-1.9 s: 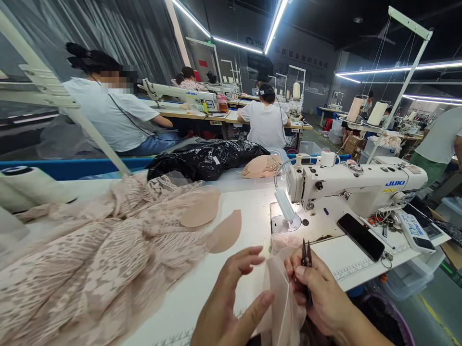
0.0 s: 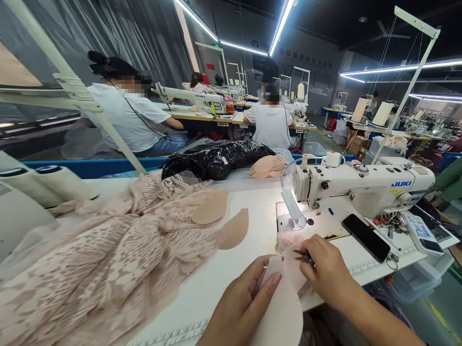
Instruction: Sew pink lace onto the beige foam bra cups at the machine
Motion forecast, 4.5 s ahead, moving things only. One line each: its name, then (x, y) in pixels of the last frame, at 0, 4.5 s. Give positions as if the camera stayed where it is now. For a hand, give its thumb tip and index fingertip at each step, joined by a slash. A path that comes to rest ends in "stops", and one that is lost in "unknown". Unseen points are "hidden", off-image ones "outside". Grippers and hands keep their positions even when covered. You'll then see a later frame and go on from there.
pink lace garment with attached cups: (284, 298) (295, 252)
left hand: (284, 273)/(284, 270) (284, 264)/(294, 259)
right hand: (307, 260)/(301, 261) (305, 235)/(298, 242)

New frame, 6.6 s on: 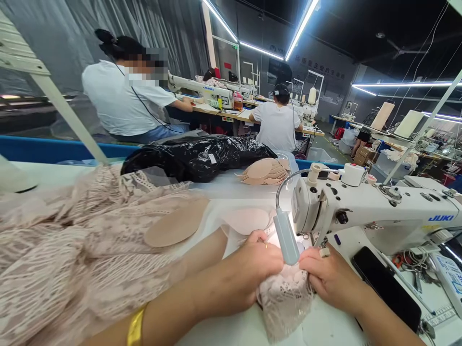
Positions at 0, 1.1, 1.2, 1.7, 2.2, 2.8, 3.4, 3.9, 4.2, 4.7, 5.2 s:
pink lace garment with attached cups: (282, 284) (277, 282) (278, 280) (268, 301) (265, 305) (275, 296) (277, 295) (281, 289) (279, 286) (279, 285) (266, 269)
left hand: (262, 284)/(274, 291) (271, 300)/(268, 305) (277, 258)/(271, 263) (257, 274)/(263, 276) (254, 277)/(268, 283) (272, 275)/(267, 290) (273, 272)/(270, 288) (272, 272)/(270, 290) (276, 270)/(282, 284) (273, 265)/(277, 281) unknown
right hand: (315, 270)/(304, 281) (307, 275)/(290, 276) (304, 282)/(292, 293) outside/(277, 345) (278, 343)/(277, 345) (305, 248)/(307, 252) (300, 250)/(306, 252) (306, 247)/(311, 251) (313, 254)/(319, 254) (306, 251)/(316, 256) (309, 252)/(319, 257)

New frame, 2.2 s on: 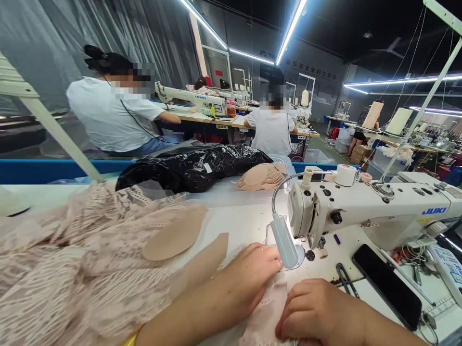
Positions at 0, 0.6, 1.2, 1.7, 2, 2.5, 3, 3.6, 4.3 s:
pink lace garment with attached cups: (269, 309) (278, 299) (279, 298) (284, 293) (282, 290) (281, 288) (268, 274) (275, 271) (263, 276)
left hand: (256, 282)/(270, 288) (274, 280)/(269, 294) (274, 276)/(273, 292) (274, 276)/(272, 294) (278, 274)/(284, 287) (274, 269)/(279, 285) unknown
right hand: outside (305, 250)/(307, 254) (300, 252)/(306, 254) (306, 249)/(312, 253) (314, 255)/(319, 255) (307, 253)/(316, 257) (309, 254)/(320, 258) (310, 252)/(318, 258) (297, 287)/(283, 283)

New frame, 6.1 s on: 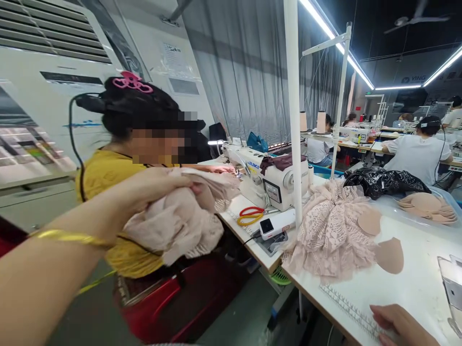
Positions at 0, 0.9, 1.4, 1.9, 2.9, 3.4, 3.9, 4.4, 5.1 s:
pink lace piece: hidden hidden (336, 203) (401, 270) (426, 316) (440, 327) (439, 293) outside outside

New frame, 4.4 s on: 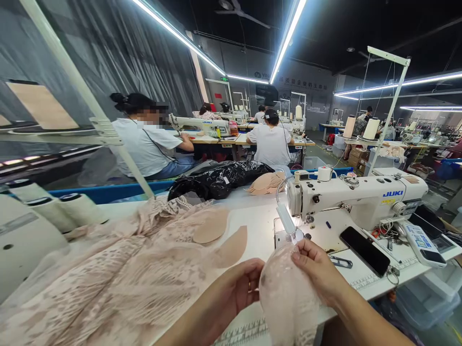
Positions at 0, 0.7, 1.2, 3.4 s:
pink lace piece: (287, 293) (272, 310) (278, 290) (255, 241)
beige foam bra cup: (211, 227) (211, 227) (214, 217) hidden
left hand: (266, 260)/(267, 276) (274, 264)/(261, 282) (224, 217)/(223, 217) (284, 265)/(276, 270)
right hand: (289, 257)/(293, 260) (291, 255)/(294, 268) (286, 247)/(291, 256) (291, 257)/(287, 265)

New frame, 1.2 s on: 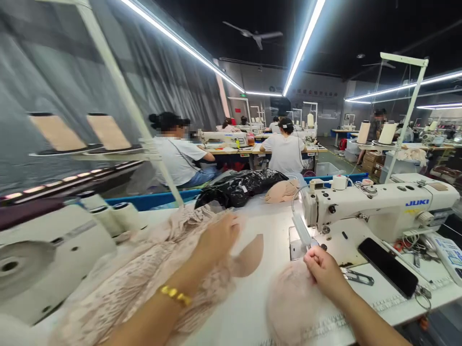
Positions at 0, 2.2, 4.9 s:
pink lace piece: (296, 303) (272, 249) (274, 259)
left hand: (244, 224)/(244, 223) (301, 275)/(293, 280) (299, 301)/(307, 292)
right hand: (303, 257)/(308, 266) (308, 267)/(304, 276) (295, 265)/(299, 252)

